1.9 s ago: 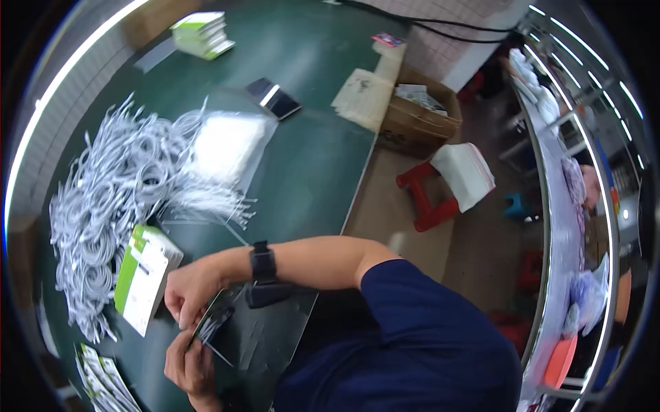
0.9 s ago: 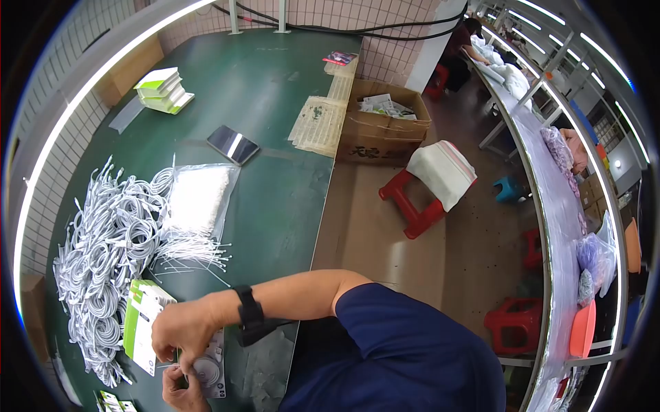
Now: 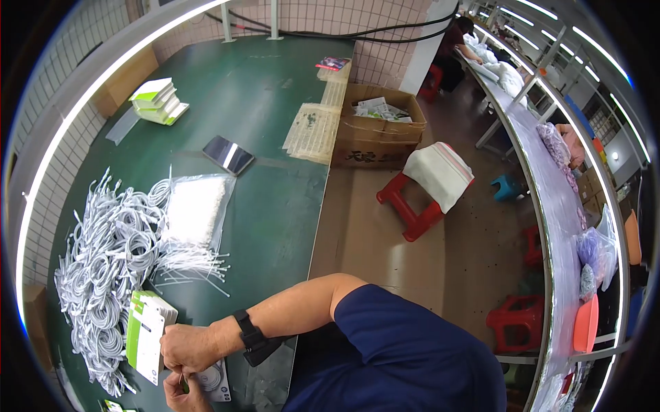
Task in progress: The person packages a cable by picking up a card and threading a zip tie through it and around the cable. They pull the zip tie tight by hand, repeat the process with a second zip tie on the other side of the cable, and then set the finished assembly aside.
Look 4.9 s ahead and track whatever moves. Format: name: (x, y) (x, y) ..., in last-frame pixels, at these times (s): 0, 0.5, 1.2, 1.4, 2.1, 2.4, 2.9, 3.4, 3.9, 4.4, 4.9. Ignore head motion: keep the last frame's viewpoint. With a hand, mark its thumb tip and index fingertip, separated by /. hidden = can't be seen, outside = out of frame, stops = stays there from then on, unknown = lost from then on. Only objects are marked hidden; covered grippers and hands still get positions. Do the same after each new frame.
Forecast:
green and white packaging card: (216, 379) (215, 376) (215, 374) (216, 376) (222, 380) (220, 381) (221, 382) (220, 382) (220, 383) (188, 390) (187, 381)
coiled white USB cable: (209, 379) (209, 376) (211, 376) (210, 376) (213, 380) (213, 381) (214, 382) (214, 383) (213, 383) (185, 388) (185, 381)
white zip tie: hidden hidden hidden hidden (175, 363) (175, 366) (174, 366) (178, 367) (175, 367) (164, 383) (178, 382)
left hand: (185, 371)/(183, 375) (188, 369)/(188, 374) (189, 367)/(188, 366) (188, 367)/(188, 367) (201, 379)/(196, 376) (202, 380)/(197, 378) (203, 382)/(198, 379) (203, 381)/(198, 378) (203, 381)/(198, 379) (172, 383)/(164, 379) (172, 380)/(164, 368)
right hand: (188, 377)/(185, 369) (185, 374)/(185, 368) (178, 376)/(178, 368) (179, 371)/(178, 364) (183, 371)/(181, 367) (184, 372)/(182, 367) (183, 371)/(182, 368) (185, 369)/(184, 365) (184, 372)/(183, 368) (159, 378)/(148, 385) (177, 376)/(166, 384)

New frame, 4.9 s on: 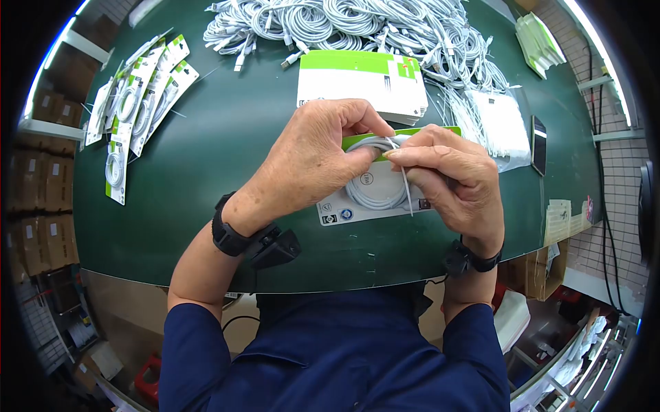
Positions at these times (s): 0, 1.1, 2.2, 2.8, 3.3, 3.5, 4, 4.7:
green and white packaging card: (382, 180) (382, 173) (377, 173) (387, 164) (402, 173) (405, 177) (409, 194) (414, 192)
coiled white USB cable: (376, 175) (374, 171) (369, 171) (371, 165) (378, 177) (381, 180) (388, 196) (397, 197)
white zip tie: (405, 180) (392, 153) (383, 148) (379, 142) (386, 153) (389, 157) (395, 171) (394, 159)
left hand: (367, 151)/(383, 137) (359, 146)/(379, 135) (358, 145)/(375, 135) (359, 143)/(374, 132) (358, 155)/(384, 142) (359, 159)/(384, 147) (373, 174)/(397, 162) (382, 199)/(404, 182)
right hand: (407, 173)/(395, 160) (395, 169)/(412, 175) (387, 165)/(398, 171) (455, 120)/(463, 116) (444, 155)/(390, 129) (444, 157)/(387, 135) (389, 171)/(391, 154) (405, 158)/(405, 156)

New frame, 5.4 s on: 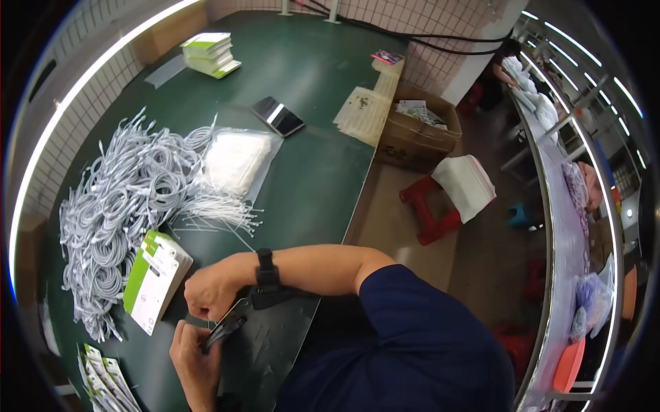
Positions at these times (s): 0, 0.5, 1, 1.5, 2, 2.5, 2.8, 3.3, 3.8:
green and white packaging card: (225, 321) (185, 315) (142, 315) (157, 305) (155, 304) (153, 300) (153, 303) (156, 296) (151, 297)
coiled white USB cable: (227, 329) (192, 336) (155, 328) (166, 318) (165, 317) (162, 314) stops
left hand: (219, 339)/(204, 338) (175, 335)/(163, 329) (135, 332)/(129, 330) (143, 322)/(138, 313) (139, 324)/(134, 310) (141, 323)/(134, 315) (145, 322)/(145, 321) (150, 314)/(138, 309) (143, 319)/(136, 310)
right hand: (212, 318)/(213, 316) (199, 316)/(189, 306) (180, 323)/(156, 304) (174, 315)/(163, 307) (163, 310)/(158, 302) (163, 309)/(159, 302) (164, 311)/(159, 305) (163, 307)/(163, 303) (168, 313)/(159, 304)

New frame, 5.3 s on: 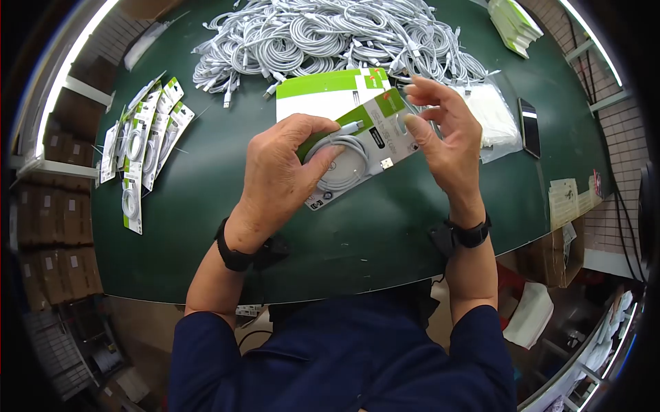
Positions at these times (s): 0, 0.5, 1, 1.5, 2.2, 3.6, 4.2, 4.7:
green and white packaging card: (358, 147) (352, 119) (354, 122) (362, 131) (364, 146) (368, 130) (355, 130) (345, 129)
coiled white USB cable: (339, 162) (341, 143) (344, 144) (350, 158) (358, 167) (355, 163) (356, 151) (357, 140)
left hand: (333, 149)/(333, 126) (329, 134)/(316, 100) (334, 134)/(318, 94) (344, 147)/(331, 105) (357, 153)/(353, 134) (354, 150)/(352, 136) (356, 169)/(355, 160) (338, 135)/(290, 78)
right hand: (407, 113)/(415, 82) (380, 130)/(391, 90) (384, 122)/(419, 84) (366, 141)/(365, 127) (370, 147)/(376, 137) (366, 143)/(372, 136) (361, 174)/(333, 131) (366, 144)/(375, 127)

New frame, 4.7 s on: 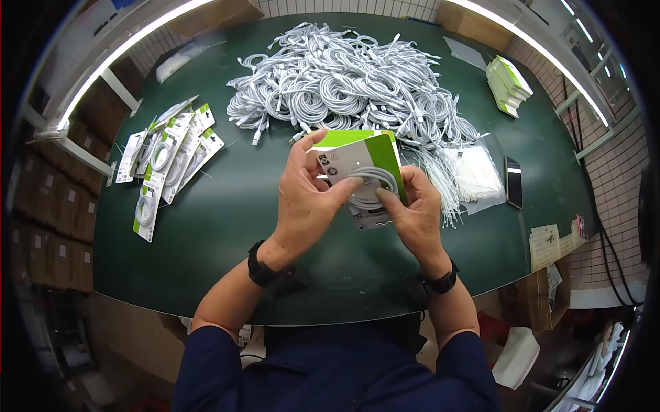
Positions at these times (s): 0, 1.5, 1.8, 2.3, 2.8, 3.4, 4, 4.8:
green and white packaging card: (363, 179) (365, 181) (360, 180) (369, 181) (361, 182) (367, 187) (375, 197) (354, 219)
coiled white USB cable: (371, 188) (366, 187) (362, 188) (365, 189) (362, 192) (370, 198) (379, 208) hidden
left hand: (359, 183)/(327, 133) (359, 187)/(350, 178) (361, 183)/(352, 173) (367, 193)/(356, 181) (361, 186)/(351, 174) (370, 194)/(362, 182) (372, 207)/(367, 194) (353, 235)/(343, 223)
right hand: (377, 193)/(385, 180) (372, 204)/(363, 191) (416, 165)/(418, 159) (375, 199)/(376, 182) (412, 170)/(412, 164) (421, 177)/(427, 178) (427, 174)/(430, 175) (422, 158)/(424, 161)

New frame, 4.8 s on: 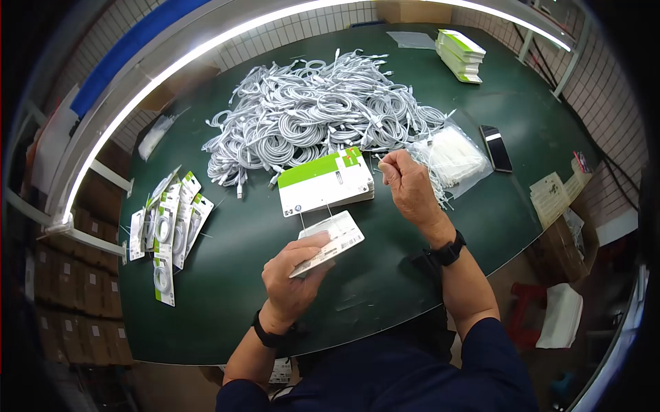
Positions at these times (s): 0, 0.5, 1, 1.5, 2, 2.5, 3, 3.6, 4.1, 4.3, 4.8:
green and white packaging card: (327, 243) (302, 224) (292, 224) (292, 225) (290, 226) (289, 226) (285, 229) (335, 265) (320, 241) stops
white zip tie: (303, 221) (290, 211) (279, 201) (281, 203) (282, 203) (282, 205) (282, 203) (297, 228) hidden hidden hidden
white zip tie: (379, 160) (378, 192) (349, 248) (348, 245) (346, 240) (344, 243) (330, 251) (354, 237) (341, 234) (336, 233) (325, 231)
left hand: (331, 257)/(316, 250) (313, 243)/(297, 239) (310, 247)/(294, 242) (311, 248)/(296, 241) (314, 247)/(300, 243) (315, 248)/(299, 246) (316, 250)/(299, 248) (336, 263)/(329, 263) (296, 214)/(304, 211) (302, 216)/(311, 214) (317, 231)/(316, 214)
right hand: (382, 164)/(386, 165) (369, 200)/(372, 194) (338, 255)/(341, 245) (337, 252)/(341, 240) (336, 247)/(340, 236) (335, 248)/(338, 237) (325, 255)/(323, 250) (345, 251)/(343, 248) (340, 233)/(333, 225) (338, 239)/(323, 236) (330, 233)/(330, 228)

